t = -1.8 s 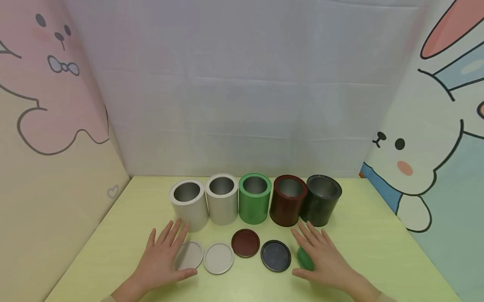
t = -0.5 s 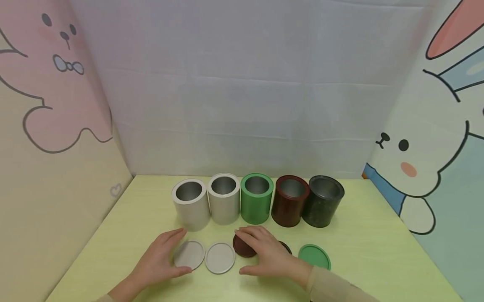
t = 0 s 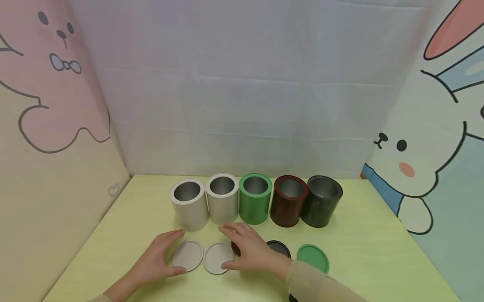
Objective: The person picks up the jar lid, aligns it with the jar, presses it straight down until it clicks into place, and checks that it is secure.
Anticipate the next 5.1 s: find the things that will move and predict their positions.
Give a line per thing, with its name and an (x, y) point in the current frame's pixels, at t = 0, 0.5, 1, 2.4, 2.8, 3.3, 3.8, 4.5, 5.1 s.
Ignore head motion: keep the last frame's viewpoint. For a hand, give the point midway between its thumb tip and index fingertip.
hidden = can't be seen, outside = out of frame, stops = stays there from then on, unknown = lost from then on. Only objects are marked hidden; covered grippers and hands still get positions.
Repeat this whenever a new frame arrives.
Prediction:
white round jar lid: (188, 256) (188, 256) (188, 256) (188, 255) (187, 251) (188, 247) (189, 241) (189, 229) (192, 217)
left hand: (184, 251) (181, 247) (184, 251) (182, 256) (181, 254) (183, 249) (182, 244) (182, 232) (183, 220)
right hand: (219, 246) (206, 248) (198, 250) (193, 254) (193, 250) (195, 245) (197, 241) (199, 228) (200, 218)

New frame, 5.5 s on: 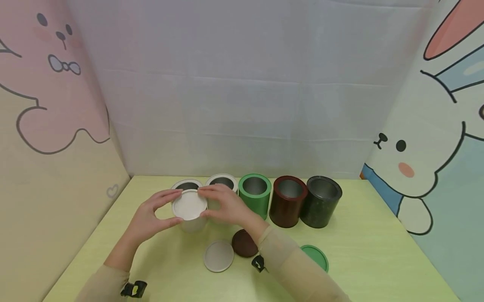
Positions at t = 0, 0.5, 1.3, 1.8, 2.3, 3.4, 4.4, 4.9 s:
white round jar lid: (190, 205) (185, 193) stops
left hand: (181, 207) (177, 194) (177, 190) (177, 191) stops
right hand: (198, 204) (194, 191) (192, 187) (192, 189) (191, 191) (191, 196) (192, 193) (195, 189)

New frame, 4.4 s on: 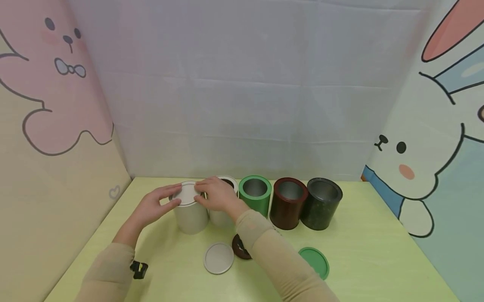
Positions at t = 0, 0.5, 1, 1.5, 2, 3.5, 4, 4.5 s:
left hand: (179, 194) (178, 197) (175, 207) stops
right hand: (194, 195) (196, 192) (198, 200) (198, 201) (197, 201) (198, 200) (199, 200) (199, 204)

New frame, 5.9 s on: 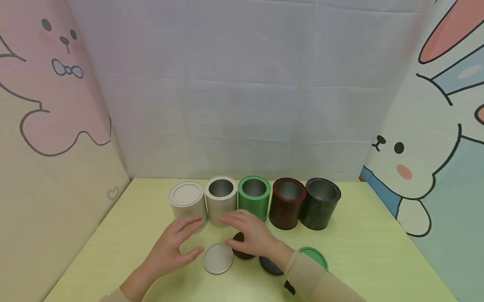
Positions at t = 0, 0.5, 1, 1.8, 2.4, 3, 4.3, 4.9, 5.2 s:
white round jar lid: (219, 258) (219, 258) (219, 258) (219, 258) (217, 258) (218, 250) (229, 233) (231, 220) (229, 212)
left hand: (202, 234) (211, 245) (210, 253) (211, 258) (212, 258) (211, 250) (220, 234) (222, 222) (221, 214)
right hand: (221, 231) (222, 247) (225, 252) (223, 255) (223, 255) (225, 248) (236, 233) (239, 221) (238, 213)

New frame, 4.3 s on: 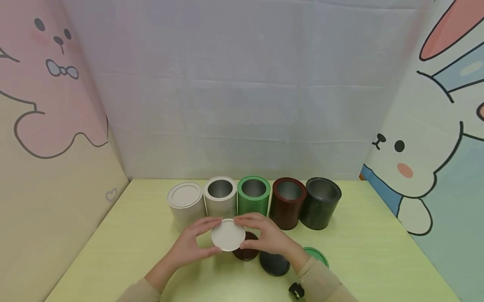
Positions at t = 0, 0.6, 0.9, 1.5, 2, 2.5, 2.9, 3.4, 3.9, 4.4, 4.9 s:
white round jar lid: (228, 235) (230, 221) (229, 213) (224, 196) (221, 190) (220, 183) (219, 185) (220, 187) stops
left hand: (220, 236) (222, 223) (220, 215) (216, 199) (214, 191) (213, 184) (212, 185) stops
right hand: (236, 234) (239, 222) (238, 214) (233, 197) (231, 189) (228, 183) (226, 184) stops

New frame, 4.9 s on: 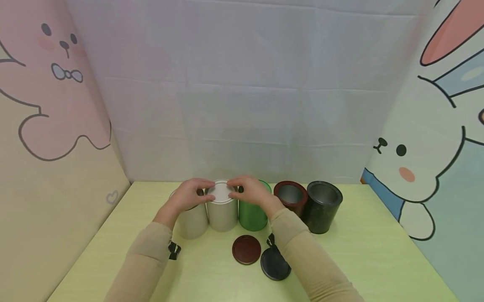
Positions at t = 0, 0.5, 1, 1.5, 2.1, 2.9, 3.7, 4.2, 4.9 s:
left hand: (213, 191) (213, 191) (215, 192) (215, 196) (215, 196) (211, 192) (225, 224) (235, 240) (277, 256)
right hand: (227, 190) (226, 190) (227, 191) (226, 193) (227, 193) (232, 195) (255, 219) (266, 234) (297, 250)

